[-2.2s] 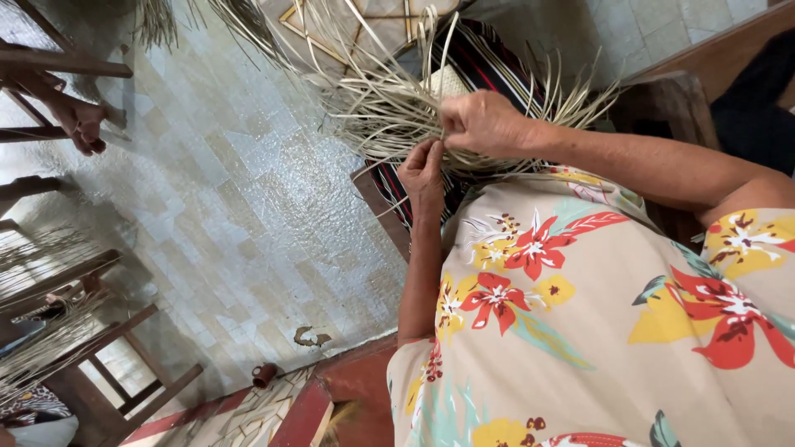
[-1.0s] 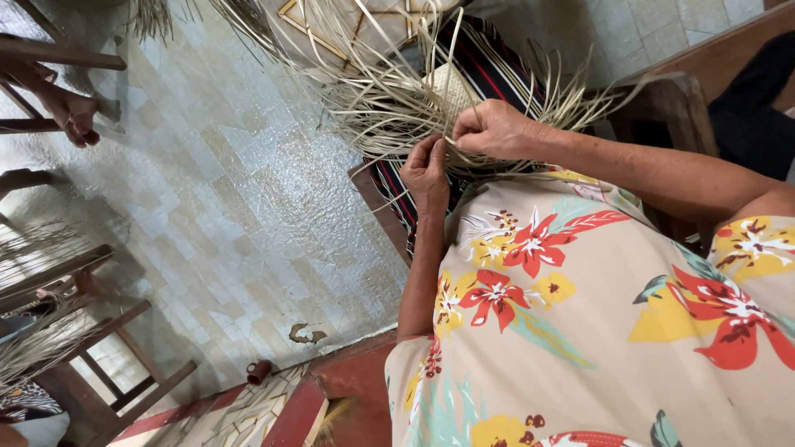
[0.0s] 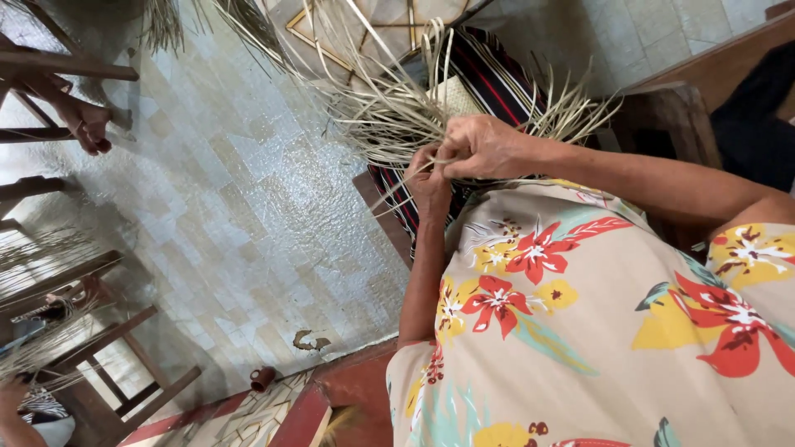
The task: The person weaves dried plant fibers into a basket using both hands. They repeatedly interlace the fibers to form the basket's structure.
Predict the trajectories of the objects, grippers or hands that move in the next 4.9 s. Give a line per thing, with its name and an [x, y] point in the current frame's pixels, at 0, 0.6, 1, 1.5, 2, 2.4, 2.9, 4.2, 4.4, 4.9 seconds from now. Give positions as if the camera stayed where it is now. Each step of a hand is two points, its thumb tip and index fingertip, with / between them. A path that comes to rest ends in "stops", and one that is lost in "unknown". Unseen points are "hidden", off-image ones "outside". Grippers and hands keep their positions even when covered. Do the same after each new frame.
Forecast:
left hand: [444, 143]/[448, 148] [446, 147]/[445, 150] [439, 142]/[444, 152] [439, 145]/[444, 144] [446, 145]/[450, 156] [442, 140]/[445, 152] [442, 145]/[445, 140] [445, 140]/[445, 156] [445, 138]/[446, 154] [380, 132]/[386, 136]
right hand: [442, 173]/[447, 169] [465, 153]/[470, 152] [453, 144]/[445, 157] [457, 159]/[449, 148] [465, 158]/[477, 161] [457, 143]/[449, 151] [440, 135]/[453, 141] [454, 201]/[455, 184] [466, 163]/[463, 150] [502, 166]/[500, 164]

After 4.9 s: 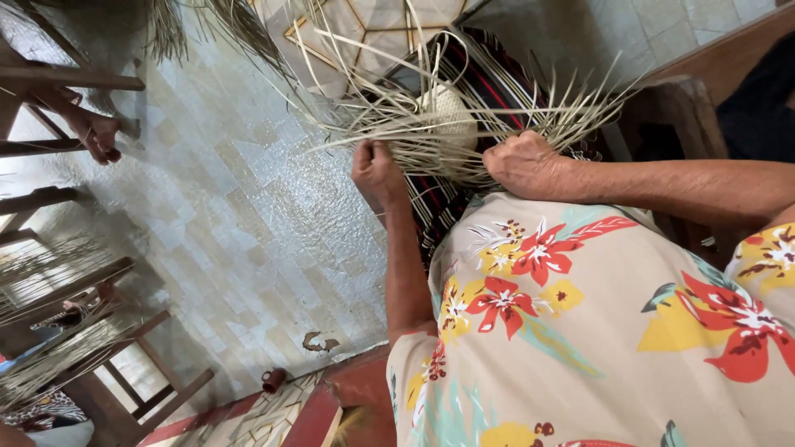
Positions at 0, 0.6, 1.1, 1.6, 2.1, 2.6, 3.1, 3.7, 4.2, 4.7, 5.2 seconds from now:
left hand: [380, 135]/[386, 139] [432, 157]/[424, 155] [445, 133]/[446, 156] [440, 132]/[441, 143] [440, 132]/[442, 141] [425, 161]/[428, 140] [464, 140]/[471, 121] [427, 155]/[427, 151] [436, 158]/[438, 156] [441, 161]/[442, 158] [437, 150]/[439, 146]
right hand: [503, 166]/[501, 164] [493, 159]/[491, 149] [486, 153]/[486, 156] [443, 137]/[441, 136] [443, 137]/[440, 133] [431, 214]/[403, 204] [464, 129]/[458, 128] [456, 146]/[459, 142] [447, 135]/[446, 135] [431, 148]/[433, 149] [421, 151]/[431, 146]

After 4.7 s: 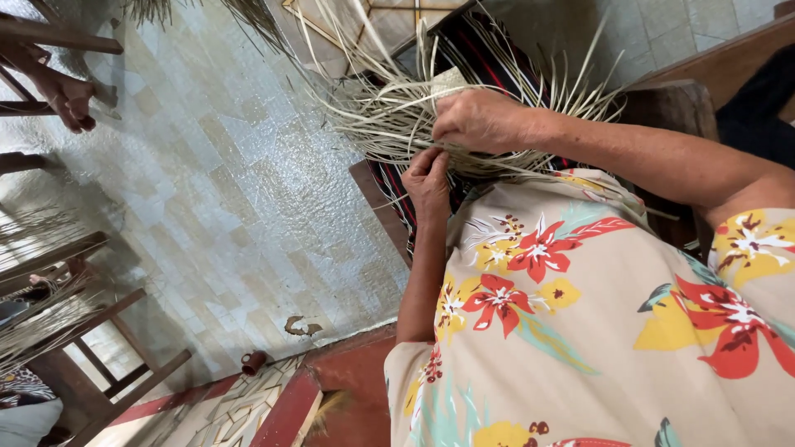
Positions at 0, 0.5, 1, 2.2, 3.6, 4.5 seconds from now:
left hand: [445, 154]/[446, 150] [442, 142]/[445, 137] [444, 140]/[442, 157] [448, 136]/[450, 137] [450, 131]/[453, 138] [451, 139]/[445, 156]
right hand: [437, 139]/[438, 141] [426, 142]/[437, 138] [434, 137]/[437, 138] [466, 143]/[462, 138] [471, 138]/[476, 141] [438, 129]/[435, 136]

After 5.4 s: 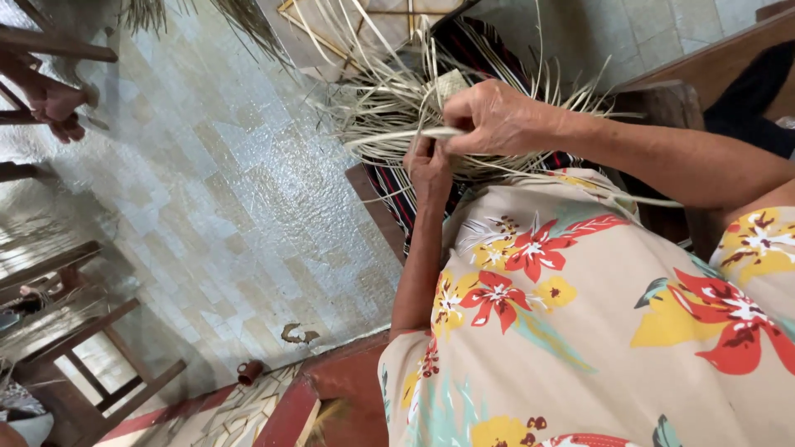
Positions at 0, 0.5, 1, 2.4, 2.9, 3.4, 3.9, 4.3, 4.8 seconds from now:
left hand: [436, 133]/[444, 131] [444, 133]/[447, 149] [441, 137]/[444, 139] [449, 130]/[448, 142] [392, 124]/[392, 127] [440, 136]/[439, 144] [437, 129]/[437, 141] [434, 127]/[433, 130] [432, 124]/[434, 129]
right hand: [448, 146]/[455, 140] [464, 142]/[475, 139] [429, 129]/[449, 133] [474, 194]/[466, 176] [504, 155]/[504, 152] [491, 160]/[494, 160] [438, 134]/[435, 128] [438, 121]/[435, 122] [436, 128]/[439, 122]

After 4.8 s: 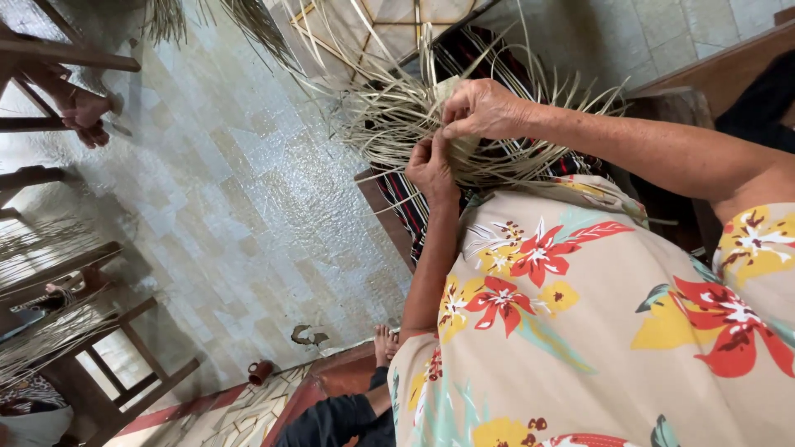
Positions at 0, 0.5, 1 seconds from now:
left hand: [440, 131]/[442, 136] [451, 152]/[455, 159] [438, 143]/[437, 126]
right hand: [444, 134]/[447, 129] [429, 197]/[420, 185] [459, 138]/[478, 135]

